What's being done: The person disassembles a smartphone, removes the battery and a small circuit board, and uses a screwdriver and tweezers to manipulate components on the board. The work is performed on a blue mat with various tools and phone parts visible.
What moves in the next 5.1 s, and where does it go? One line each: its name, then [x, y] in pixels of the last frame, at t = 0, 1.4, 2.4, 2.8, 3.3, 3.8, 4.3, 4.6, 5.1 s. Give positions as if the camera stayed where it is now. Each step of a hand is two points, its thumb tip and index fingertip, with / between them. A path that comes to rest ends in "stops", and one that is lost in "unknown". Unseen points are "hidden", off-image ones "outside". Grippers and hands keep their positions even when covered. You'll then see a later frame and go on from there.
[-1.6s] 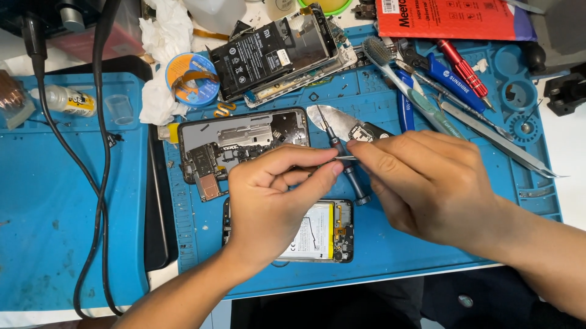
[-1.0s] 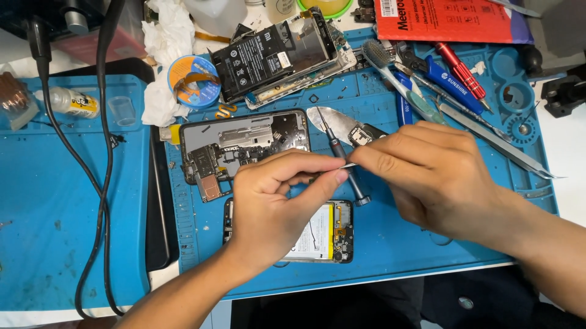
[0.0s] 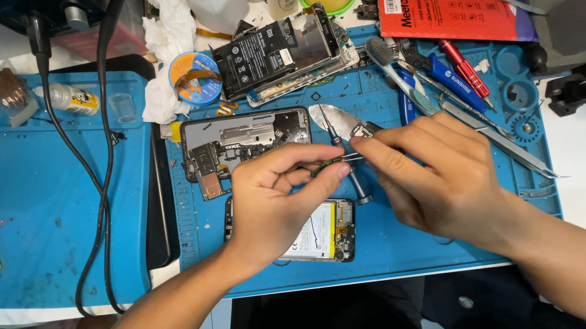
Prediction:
small green circuit board: [327, 165] [332, 183] [346, 180] [336, 173] [333, 173] [331, 172] [330, 166] [335, 164] [340, 168]
straight metal tweezers: [359, 156] [360, 173] [376, 171] [366, 167] [359, 168] [359, 168] [373, 179] [392, 156] [390, 172]
left hand: [345, 172]/[339, 152] [352, 182]/[354, 178] [360, 188]/[365, 169] [352, 178]/[359, 162] [345, 176]/[357, 164] [343, 174]/[352, 160] [343, 169]/[350, 153] [348, 174]/[342, 147] [350, 178]/[349, 157]
right hand: [375, 160]/[358, 142] [395, 170]/[360, 164] [393, 172]/[366, 162] [388, 165]/[363, 155] [390, 167]/[361, 155] [384, 167]/[362, 158] [383, 183]/[365, 176] [371, 169]/[362, 147] [366, 177]/[359, 164]

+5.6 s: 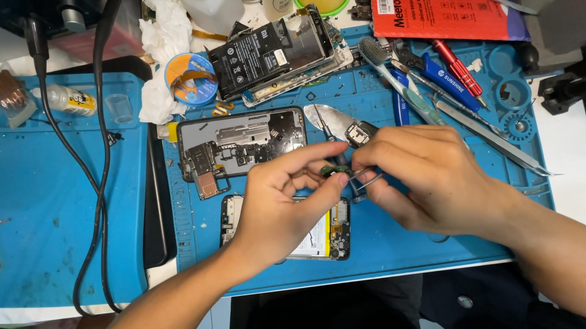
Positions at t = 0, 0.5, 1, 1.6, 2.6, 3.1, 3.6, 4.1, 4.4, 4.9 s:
small green circuit board: [336, 171] [338, 173] [336, 170] [337, 171] [336, 177] [334, 170] [334, 170] [326, 165] [324, 163] [320, 158]
straight metal tweezers: [375, 175] [380, 169] [381, 165] [367, 183] [371, 202] [372, 198] [372, 199] [375, 196] [379, 166] [417, 99]
left hand: [345, 180]/[345, 149] [344, 182]/[350, 167] [345, 179]/[349, 163] [341, 174]/[346, 162] [339, 182]/[344, 168] [339, 179]/[340, 159] [338, 180]/[341, 160] [334, 174]/[334, 155] [332, 172]/[330, 139] [326, 166]/[321, 139]
right hand: [363, 173]/[359, 169] [367, 174]/[360, 177] [351, 180]/[347, 170] [353, 179]/[353, 164] [347, 189]/[356, 173] [353, 181]/[358, 173] [356, 193]/[361, 180] [359, 187]/[365, 180] [365, 163]/[369, 162] [391, 102]/[389, 105]

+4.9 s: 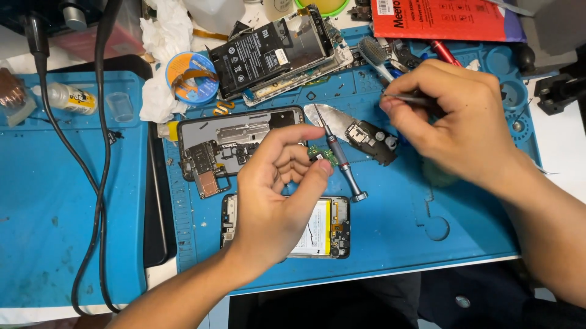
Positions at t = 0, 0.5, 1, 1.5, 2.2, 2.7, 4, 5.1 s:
small green circuit board: [321, 156] [333, 164] [327, 173] [322, 164] [315, 153] [314, 151] [325, 152] [329, 159]
straight metal tweezers: [417, 99] [399, 137] [378, 176] [388, 178] [441, 133] [459, 121] [445, 135] hidden
teal and white toothbrush: [396, 84] [397, 90] [413, 108] stops
left hand: [327, 164]/[322, 137] [330, 164]/[347, 153] [346, 173]/[346, 169] [343, 172]/[347, 169] [324, 157]/[334, 142] [322, 156]/[330, 138] [331, 162]/[327, 138] [335, 168]/[332, 148]
right hand: [391, 101]/[389, 104] [362, 152]/[363, 147] [355, 181]/[353, 172] [362, 175]/[351, 163] [393, 109]/[391, 102] [407, 90]/[408, 88] [405, 114]/[408, 91] [380, 129]/[373, 81]

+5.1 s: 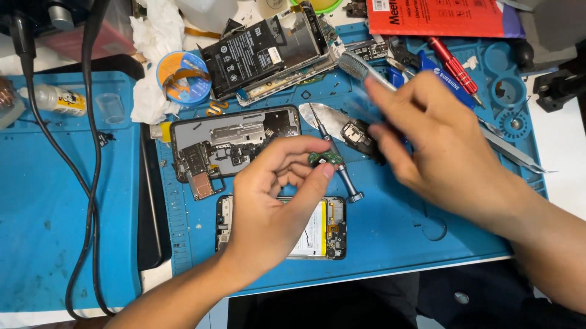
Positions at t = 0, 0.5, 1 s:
straight metal tweezers: hidden [365, 124] [389, 144]
teal and white toothbrush: [386, 84] [386, 84] [395, 99]
right hand: [376, 128]/[368, 80] [364, 137]/[366, 126] [392, 107]/[384, 75]

